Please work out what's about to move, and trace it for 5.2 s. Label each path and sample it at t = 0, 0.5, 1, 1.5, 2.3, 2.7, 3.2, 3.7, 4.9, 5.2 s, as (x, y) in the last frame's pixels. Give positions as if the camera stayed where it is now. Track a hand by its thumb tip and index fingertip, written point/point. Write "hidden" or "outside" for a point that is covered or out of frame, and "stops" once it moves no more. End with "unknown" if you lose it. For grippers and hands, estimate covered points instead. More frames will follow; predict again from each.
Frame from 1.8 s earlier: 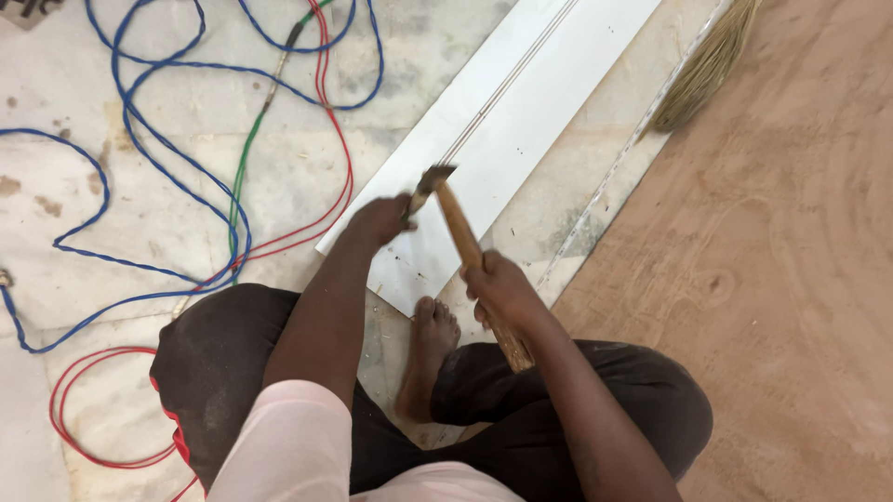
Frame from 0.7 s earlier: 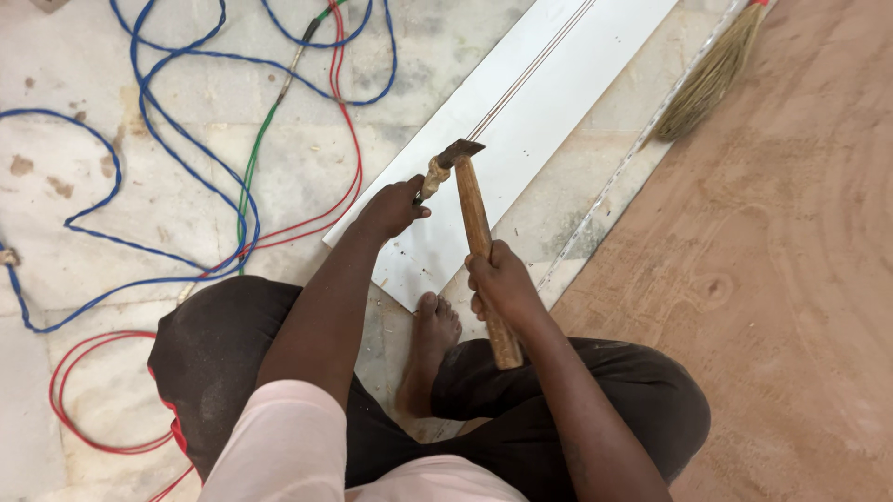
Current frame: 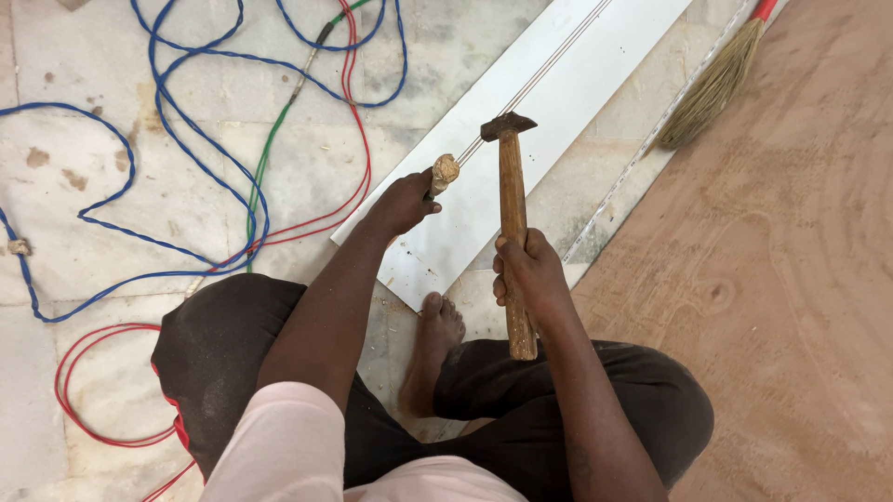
wooden-handled hammer: (514, 225) (513, 228) (511, 226) (507, 227) (504, 233) (504, 250) (676, 194) (613, 213) (518, 217) (513, 231)
left hand: (439, 209)/(437, 179) (439, 210)/(434, 188) (437, 213)/(429, 196) (435, 211)/(427, 196) (432, 207)/(420, 196) (435, 209)/(424, 196) (433, 209)/(422, 196) (434, 211)/(420, 200) (439, 210)/(433, 189) (444, 200)/(435, 183)

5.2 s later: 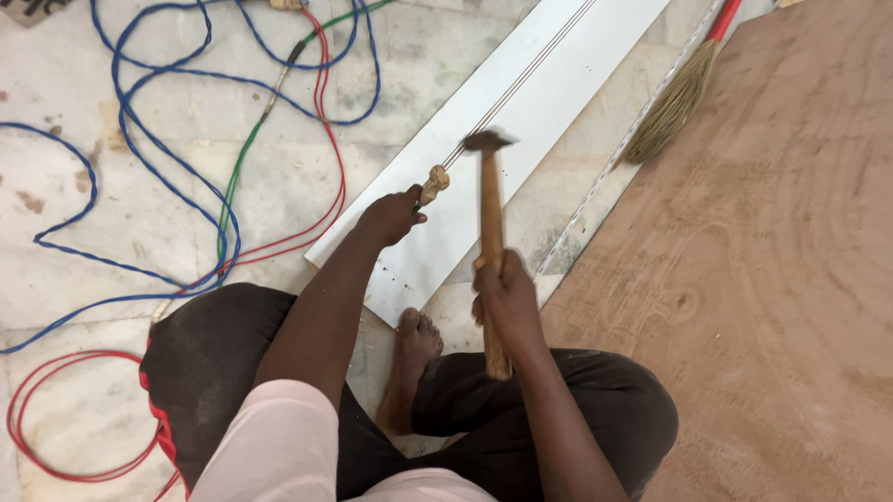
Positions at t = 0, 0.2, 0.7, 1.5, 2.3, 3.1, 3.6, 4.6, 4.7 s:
wooden-handled hammer: (491, 247) (472, 260) (481, 260) (487, 247) (485, 247) (455, 270) (475, 251) (495, 248) (487, 247)
wooden-handled chisel: (423, 201) (422, 196) (417, 184) (411, 201) (410, 202) (403, 207) (401, 208) (389, 189) (394, 192)
left hand: (425, 216)/(416, 200) (425, 213)/(416, 197) (417, 202)/(410, 189) (407, 214)/(408, 203) (411, 209)/(407, 195) (410, 212)/(403, 200) (406, 217)/(398, 206) (395, 193)/(387, 192) (399, 196)/(388, 196)
right hand: (477, 261)/(480, 272) (466, 265)/(468, 276) (467, 263)/(470, 273) (473, 251)/(473, 260) (471, 253)/(470, 262) (454, 286)/(464, 288) (463, 279)/(473, 285) (479, 260)/(480, 269) (473, 262)/(475, 271)

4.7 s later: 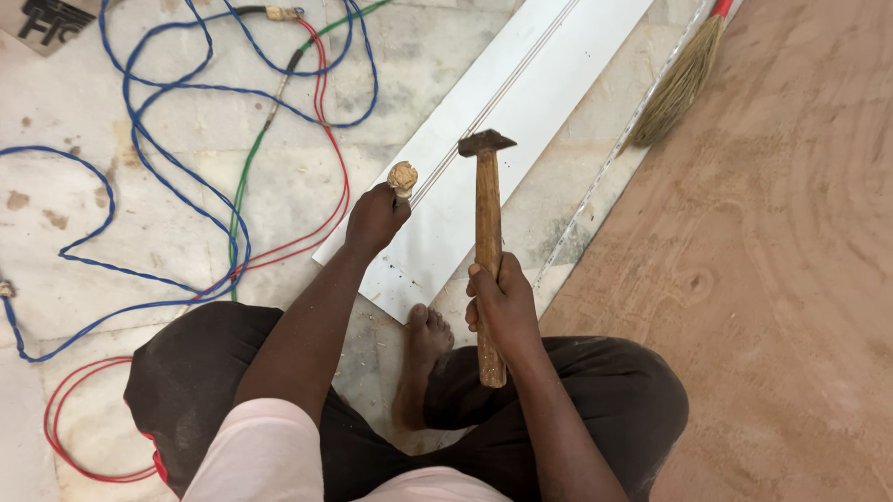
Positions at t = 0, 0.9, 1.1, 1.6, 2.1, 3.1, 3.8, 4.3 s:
wooden-handled hammer: (488, 250) (500, 226) (470, 248) (468, 258) (499, 240) (486, 240) (472, 243) (484, 231)
wooden-handled chisel: (399, 198) (411, 210) (414, 210) (415, 207) (418, 200) (425, 198) (419, 194) (419, 192)
left hand: (404, 202)/(393, 203) (417, 217)/(409, 206) (417, 217)/(407, 209) (417, 210)/(413, 200) (417, 209)/(412, 199) (419, 204)/(415, 196) (411, 207)/(407, 199) (419, 208)/(413, 195)

